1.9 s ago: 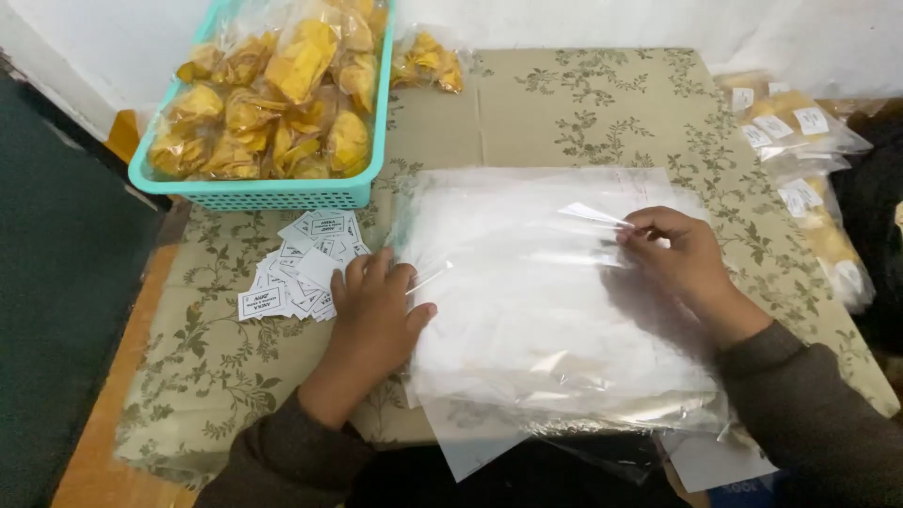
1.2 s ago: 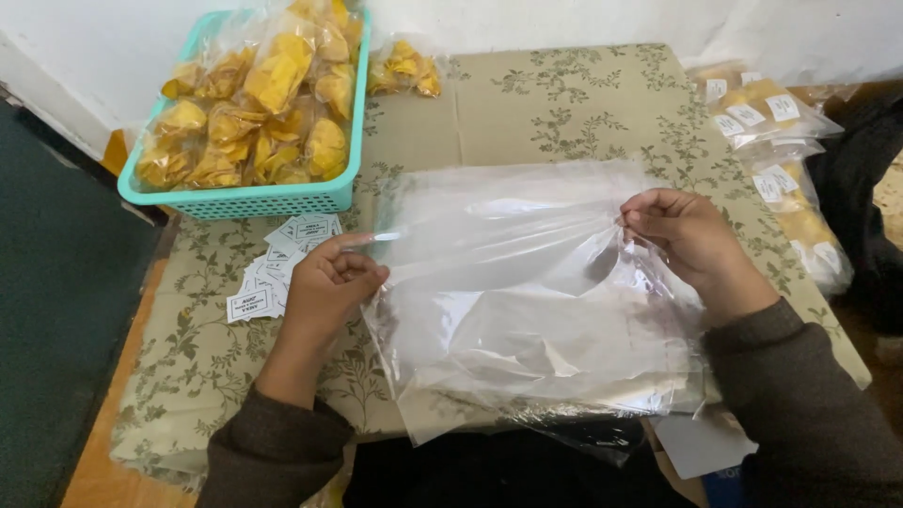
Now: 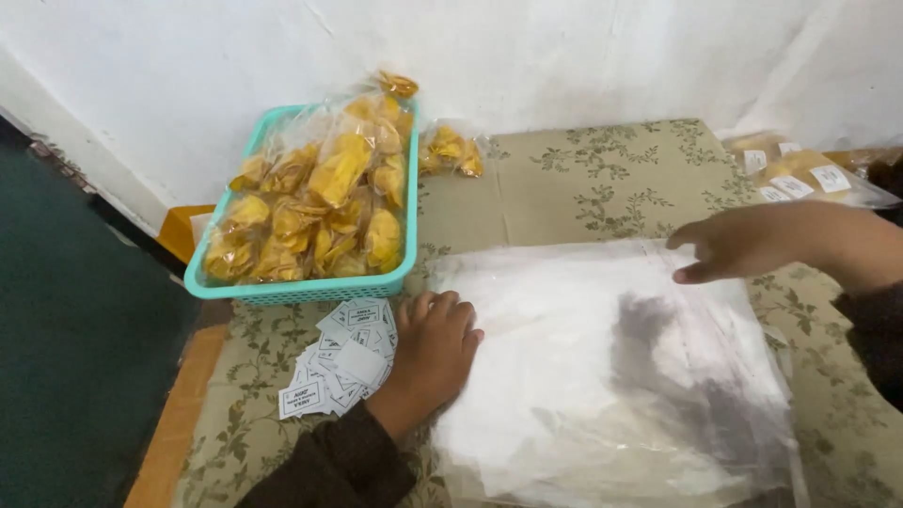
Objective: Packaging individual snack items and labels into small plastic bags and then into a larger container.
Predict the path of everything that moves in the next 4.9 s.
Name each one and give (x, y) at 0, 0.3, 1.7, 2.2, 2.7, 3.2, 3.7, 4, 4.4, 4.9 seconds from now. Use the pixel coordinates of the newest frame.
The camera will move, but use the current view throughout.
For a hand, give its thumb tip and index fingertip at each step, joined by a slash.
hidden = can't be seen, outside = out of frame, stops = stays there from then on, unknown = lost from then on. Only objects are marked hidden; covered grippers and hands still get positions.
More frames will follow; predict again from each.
small clear packet of yellow chips: (446, 144) (447, 148) (475, 205) (492, 352) (488, 357) (499, 370) (505, 377) (526, 430) (535, 466) (531, 456)
left hand: (478, 332)/(468, 331) (492, 352)/(468, 318) (475, 314)/(446, 271) (516, 375)/(519, 314) (507, 355)/(513, 331) (512, 364)/(514, 360) (517, 373)/(512, 370) (525, 437)/(539, 420) (535, 454)/(564, 456) (531, 446)/(564, 449)
right hand: (673, 281)/(670, 251) (467, 181)/(469, 154) (495, 235)/(497, 232) (577, 262)/(552, 291) (591, 230)/(579, 238) (597, 231)/(598, 234) (613, 224)/(603, 219) (533, 231)/(516, 255) (367, 332)/(381, 315) (379, 300)/(386, 310)

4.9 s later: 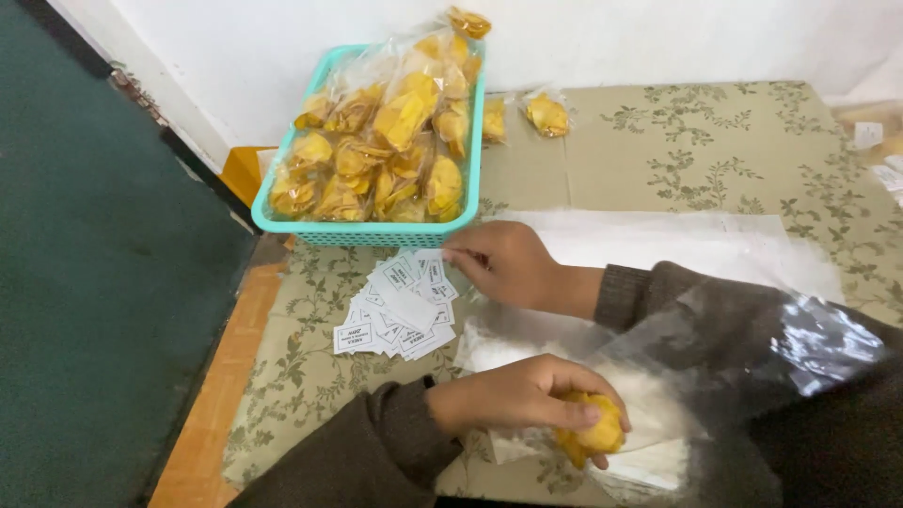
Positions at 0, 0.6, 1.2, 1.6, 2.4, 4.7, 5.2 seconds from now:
small clear packet of yellow chips: (593, 426) (585, 350) (576, 355) (583, 366) (679, 286) (718, 277) (696, 255)
white printed paper label: (432, 255) (705, 174) (681, 257) (671, 297) (779, 235) (828, 234) (771, 217)
left hand: (597, 416)/(628, 424) (577, 347)/(577, 344) (583, 359)/(571, 346) (581, 358)/(588, 345) outside unknown
right hand: (443, 254)/(448, 266) (872, 121)/(695, 158) (821, 160)/(672, 237) (849, 244)/(654, 280) (871, 214)/(787, 214) outside/(853, 206) (834, 214)/(779, 191)

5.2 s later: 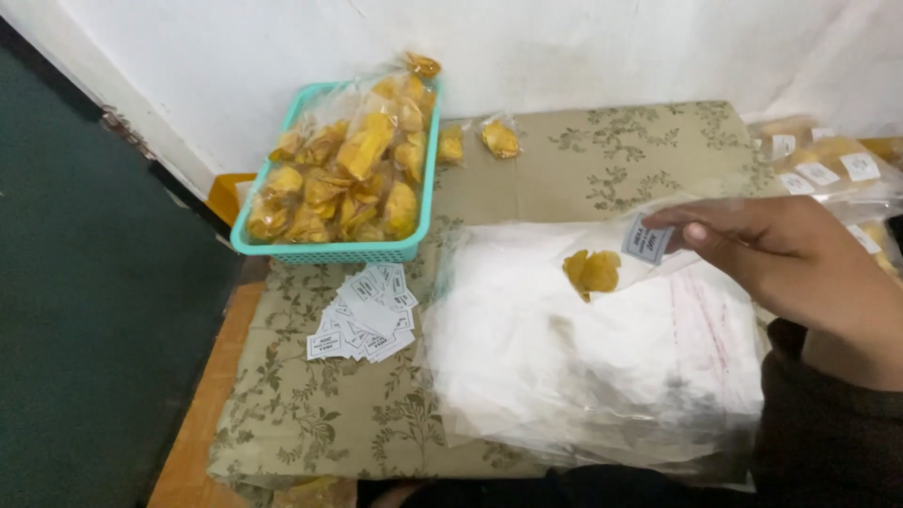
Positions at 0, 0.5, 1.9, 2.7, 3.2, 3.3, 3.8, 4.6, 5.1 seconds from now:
small clear packet of yellow chips: (593, 271) (626, 311) (533, 229) (529, 231) (526, 229) (524, 227) (528, 231) (529, 231) (545, 215)
white printed paper label: (646, 238) (666, 267) (583, 214) (583, 212) (575, 222) (564, 222) (563, 223) (560, 216) (577, 190)
right hand: (688, 235)/(652, 217) (710, 255)/(658, 245) (601, 226)/(600, 196) (587, 221)/(596, 210) (591, 216)/(594, 213) (583, 216)/(586, 213) (577, 217)/(584, 220) (588, 212)/(597, 211) (742, 110)/(740, 123)

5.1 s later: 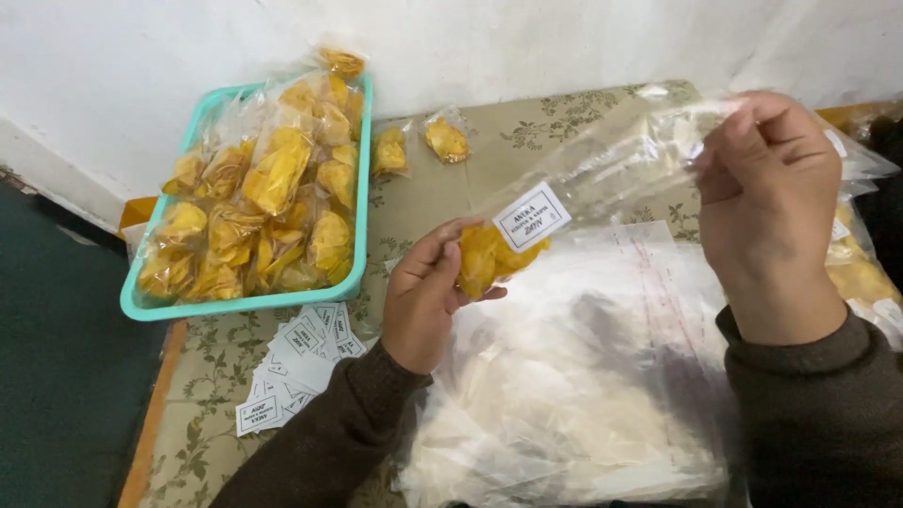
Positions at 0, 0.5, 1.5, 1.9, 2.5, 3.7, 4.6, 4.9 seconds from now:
large clear plastic bag: (564, 367) (564, 367) (564, 367) (564, 367) (564, 367) (596, 233) (572, 245) (576, 259)
small clear packet of yellow chips: (497, 251) (542, 286) (516, 307) (526, 304) (547, 299) (831, 278) (670, 250) (663, 283)
white printed paper label: (532, 217) (524, 263) (507, 307) (528, 281) (557, 265) hidden (696, 219) (690, 269)
left hand: (457, 246)/(481, 225) (500, 284)/(498, 214) (504, 279)/(505, 281) (521, 306)/(523, 274) (517, 294)/(509, 299) (455, 241)/(470, 227) (452, 234)/(467, 220) (464, 246)/(486, 234)
right hand: (728, 113)/(726, 129) (572, 239)/(578, 240) (530, 288)/(516, 283) (564, 252)/(558, 243) (571, 263)/(547, 262) (857, 209)/(813, 236) (715, 194)/(697, 190) (714, 236)/(688, 245)

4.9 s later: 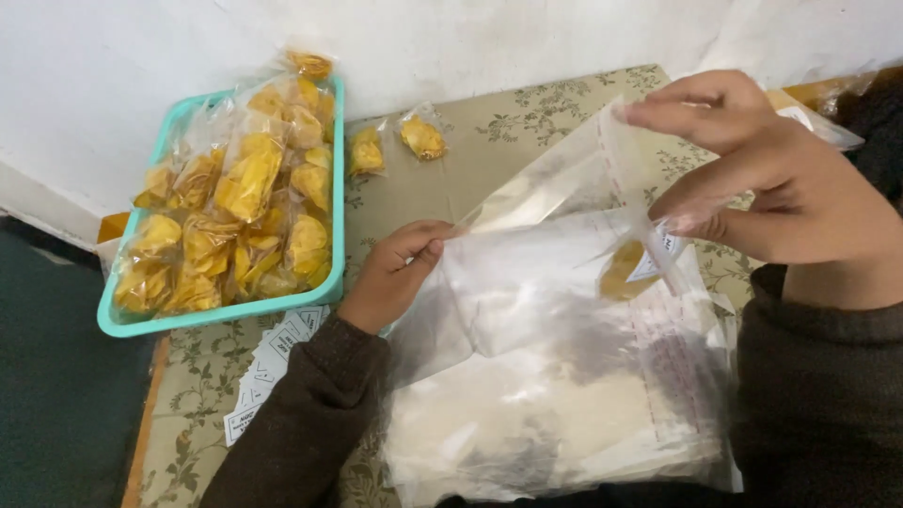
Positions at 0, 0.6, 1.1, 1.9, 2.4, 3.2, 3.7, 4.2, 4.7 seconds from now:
large clear plastic bag: (550, 247) (561, 279) (556, 279) (544, 330) (541, 337) (536, 330) (539, 331) (540, 327) (519, 308)
small clear packet of yellow chips: (635, 265) (630, 185) (620, 167) (534, 235) (538, 207) (567, 313) (558, 200) (588, 273) (530, 262)
white printed paper label: (660, 250) (655, 143) (642, 131) (541, 209) (554, 180) (565, 286) (579, 172) (588, 252) (543, 244)
left hand: (442, 241)/(464, 228) (439, 244)/(458, 231) (440, 243)/(449, 224) (477, 282)/(466, 229) (486, 292)/(470, 237) (512, 302)/(508, 295) (524, 312)/(509, 297) (523, 308)/(509, 284) (517, 309)/(515, 293)
right hand: (681, 217)/(657, 227) (679, 116)/(669, 127) (669, 110)/(661, 128) (555, 195)/(551, 206) (567, 166)/(560, 182) (570, 269)/(611, 290) (600, 149)/(587, 179) (591, 237)/(637, 269) (505, 304)/(503, 300)

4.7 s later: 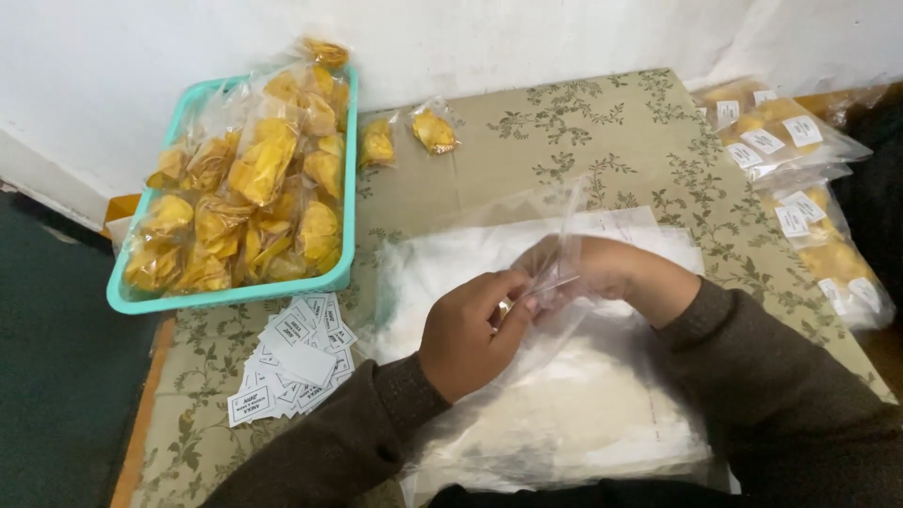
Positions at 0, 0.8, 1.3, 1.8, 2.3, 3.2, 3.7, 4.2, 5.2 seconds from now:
large clear plastic bag: (529, 303) (580, 277) (601, 287) (593, 291) (583, 294) (546, 329) (521, 337) stops
small clear packet of yellow chips: (543, 256) (465, 240) (479, 248) (471, 250) (458, 219) (429, 276) stops
white printed paper label: (557, 240) (496, 228) (503, 230) (505, 241) (500, 219) (454, 264) stops
small clear packet of yellow chips: (433, 131) (433, 131) (433, 131) (433, 131) (433, 131) (433, 131) (433, 131) (433, 131) (448, 160)
left hand: (530, 302)/(528, 286) (414, 214)/(367, 155) (483, 239)/(484, 225) (482, 242)/(477, 238) (477, 227)/(469, 231) (440, 295)/(392, 243) (484, 356)/(467, 266) (478, 420)/(489, 291) (467, 307)/(456, 276)
right hand: (515, 299)/(513, 295) (519, 241)/(544, 283) (545, 217)/(536, 220) (512, 243)/(510, 243) (534, 232)/(519, 231) (687, 216)/(661, 232) (819, 340)/(717, 320) (626, 394)/(649, 382) (455, 167)/(461, 155)

